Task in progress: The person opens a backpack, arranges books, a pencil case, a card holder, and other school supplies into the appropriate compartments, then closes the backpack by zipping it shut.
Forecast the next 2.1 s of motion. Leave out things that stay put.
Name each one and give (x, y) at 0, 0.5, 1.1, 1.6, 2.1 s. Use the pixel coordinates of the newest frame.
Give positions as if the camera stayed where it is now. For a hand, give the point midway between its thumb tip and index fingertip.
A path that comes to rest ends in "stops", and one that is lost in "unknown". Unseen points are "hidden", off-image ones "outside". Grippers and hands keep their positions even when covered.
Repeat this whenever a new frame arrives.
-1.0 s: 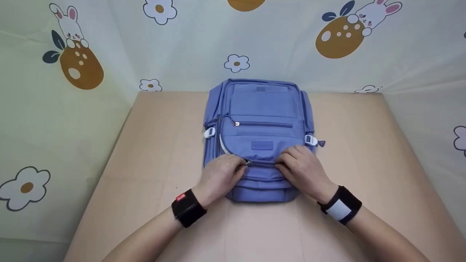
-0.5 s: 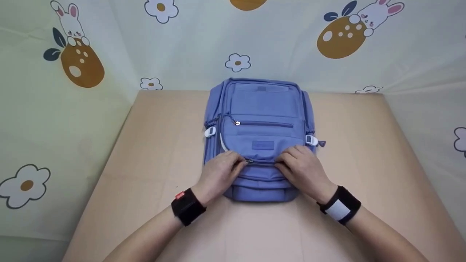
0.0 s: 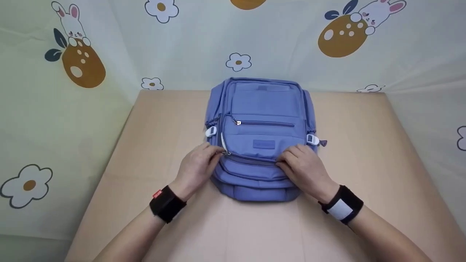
left hand: (220, 156) (224, 160) (222, 157) (215, 140) (214, 137)
right hand: (276, 163) (264, 163) (246, 160) (246, 162) (240, 158)

